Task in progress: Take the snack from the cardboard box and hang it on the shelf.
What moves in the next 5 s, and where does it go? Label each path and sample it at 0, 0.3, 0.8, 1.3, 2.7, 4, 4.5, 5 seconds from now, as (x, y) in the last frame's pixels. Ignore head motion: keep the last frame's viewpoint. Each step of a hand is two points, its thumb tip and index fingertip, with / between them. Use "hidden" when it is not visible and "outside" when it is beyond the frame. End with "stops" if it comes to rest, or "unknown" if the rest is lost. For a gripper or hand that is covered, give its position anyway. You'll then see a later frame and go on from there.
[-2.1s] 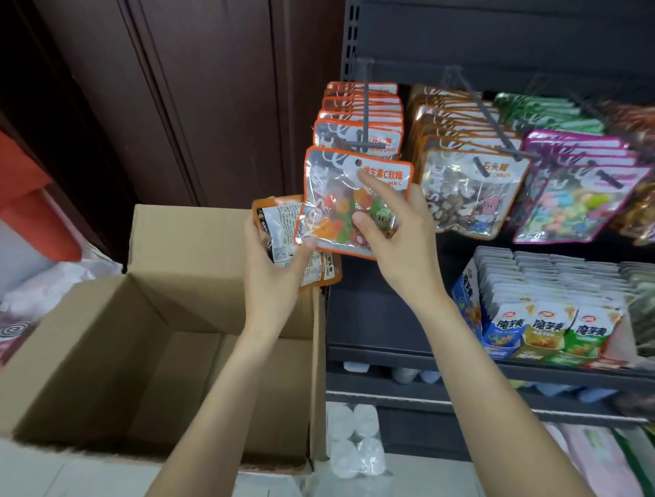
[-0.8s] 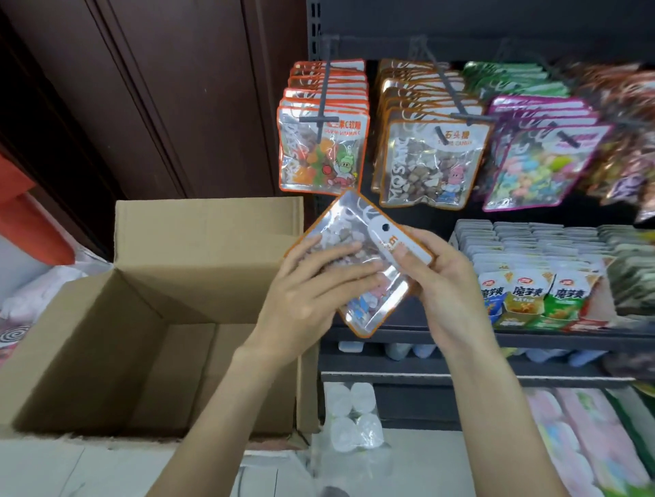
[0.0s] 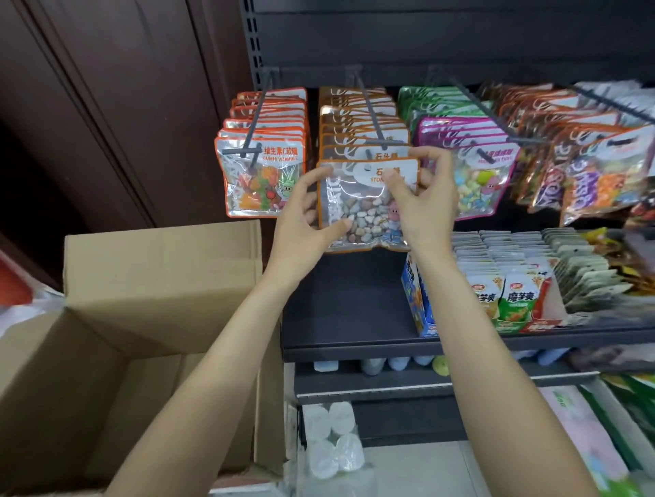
brown-edged stone candy packet: (368, 205) (370, 200) (367, 187) (362, 188) stops
left hand: (351, 224)/(331, 171) (352, 216)/(332, 160) (347, 202)/(327, 150) (322, 212)/(317, 171) outside outside outside outside
right hand: (386, 168)/(408, 154) (392, 166)/(418, 151) (369, 195)/(384, 155) (374, 198)/(388, 168) outside outside outside outside

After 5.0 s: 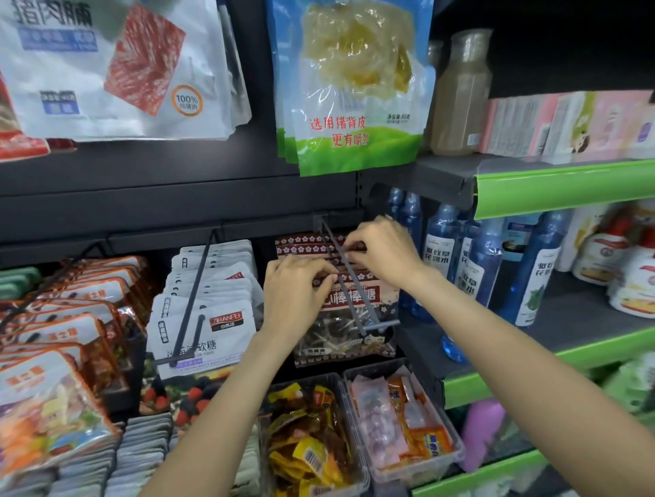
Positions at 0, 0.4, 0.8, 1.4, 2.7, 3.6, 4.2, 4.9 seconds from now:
bunch of white raspberry gummy packets: (205, 328) (205, 328) (205, 328) (205, 328) (205, 339) (175, 355) (184, 349) (194, 348)
left hand: (334, 277)/(334, 275) (332, 276)/(333, 274) (301, 338)/(311, 320) (145, 276)/(161, 260) (176, 274)/(200, 265) (174, 326)/(183, 323) (174, 324)/(183, 318) (172, 321)/(174, 318)
right hand: (342, 251)/(340, 243) (338, 245)/(340, 248) (364, 237)/(344, 238) (235, 266)/(216, 257) (246, 272)/(240, 274) (222, 323)/(222, 330) (227, 316)/(219, 299) (230, 306)/(231, 308)

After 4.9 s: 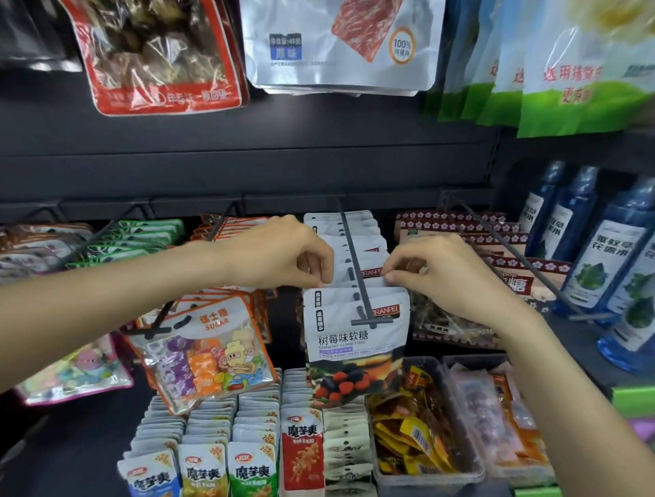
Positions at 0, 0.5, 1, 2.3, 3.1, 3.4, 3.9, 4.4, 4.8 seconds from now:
left hand: (324, 284)/(327, 281) (328, 271)/(331, 268) (326, 271)/(327, 266) (316, 251)/(320, 251) (327, 261)/(332, 234) (330, 253)/(329, 223) (323, 225)/(335, 218) (323, 240)/(320, 222) (315, 235)/(324, 222)
right hand: (380, 276)/(380, 277) (380, 256)/(379, 261) (375, 248)/(372, 250) (375, 248)/(372, 249) (363, 243)/(351, 226) (363, 245)/(353, 226) (364, 220)/(357, 223) (355, 235)/(358, 215) (353, 236)/(355, 218)

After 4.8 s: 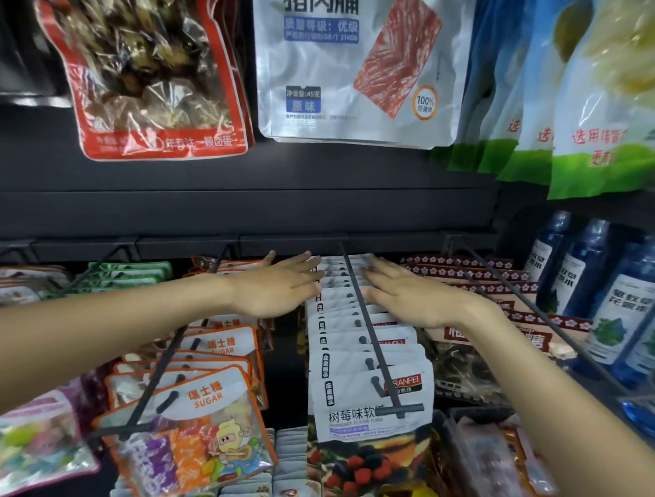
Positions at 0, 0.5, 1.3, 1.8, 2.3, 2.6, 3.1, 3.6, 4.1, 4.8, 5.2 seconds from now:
bunch of white raspberry gummy packets: (365, 377) (363, 377) (365, 377) (366, 379) (379, 405) (382, 412) (376, 408) (365, 386) (365, 381) (361, 370) (364, 376)
left hand: (318, 283)/(326, 267) (326, 280)/(329, 260) (327, 276)/(326, 261) (336, 277)/(330, 256) (349, 287)/(343, 228) (333, 360)/(299, 323) (361, 401)/(302, 334) (352, 289)/(322, 262) (335, 276)/(316, 241) (325, 271)/(313, 257) (334, 276)/(323, 253)
right hand: (360, 284)/(360, 263) (365, 282)/(361, 258) (359, 270)/(355, 254) (355, 266)/(355, 247) (439, 301)/(430, 263) (389, 380)/(417, 310) (388, 405)/(435, 320) (376, 295)/(371, 267) (366, 273)/(363, 249) (353, 275)/(360, 258) (384, 281)/(377, 254)

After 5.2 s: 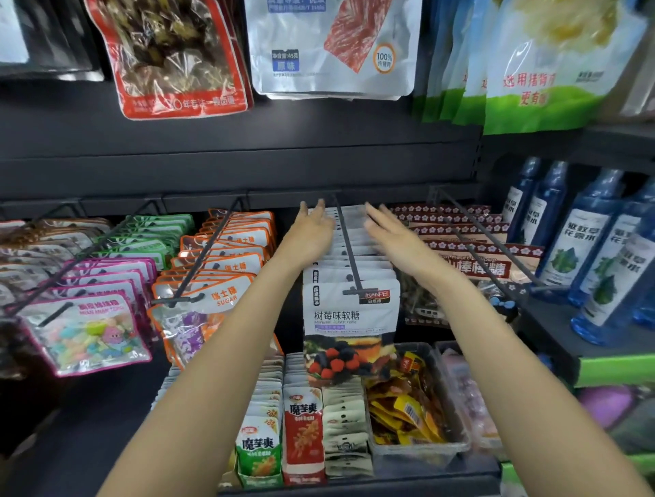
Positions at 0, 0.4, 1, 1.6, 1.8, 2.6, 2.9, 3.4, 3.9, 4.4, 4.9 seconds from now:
left hand: (326, 219)/(318, 203) (348, 321)/(294, 261) (330, 296)/(289, 262) (323, 295)/(307, 248) (306, 237)/(306, 212) (318, 235)/(316, 222) (321, 235)/(324, 219) (322, 239)/(321, 218) (321, 223)/(319, 209) (327, 229)/(322, 213) (284, 209)/(295, 194)
right hand: (365, 219)/(362, 200) (357, 330)/(394, 264) (352, 323)/(391, 268) (399, 294)/(402, 253) (392, 254)/(377, 229) (362, 233)/(342, 226) (359, 231)/(340, 224) (369, 230)/(363, 215) (367, 229)/(362, 225) (371, 228)/(366, 216) (373, 189)/(351, 179)

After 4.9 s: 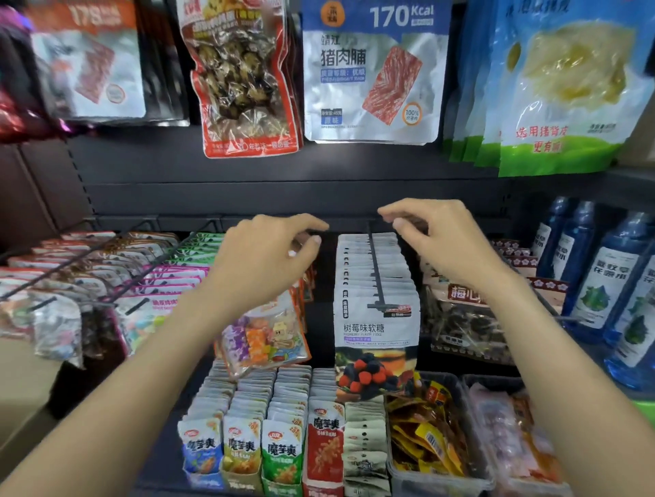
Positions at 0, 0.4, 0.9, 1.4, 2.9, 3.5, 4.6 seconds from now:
bunch of orange Swiss candy packets: (264, 313) (264, 313) (289, 317) (297, 318) (285, 322) (278, 319) (273, 314)
left hand: (320, 230)/(329, 219) (217, 239)/(235, 228) (248, 234)/(262, 218) (255, 234)/(272, 232) (248, 263)/(269, 241) (240, 263)/(243, 260) (240, 274)/(263, 256)
right hand: (397, 218)/(378, 209) (300, 228)/(287, 221) (295, 235)/(291, 222) (278, 243)/(294, 241) (284, 254)/(296, 237) (255, 278)/(255, 275) (302, 270)/(295, 273)

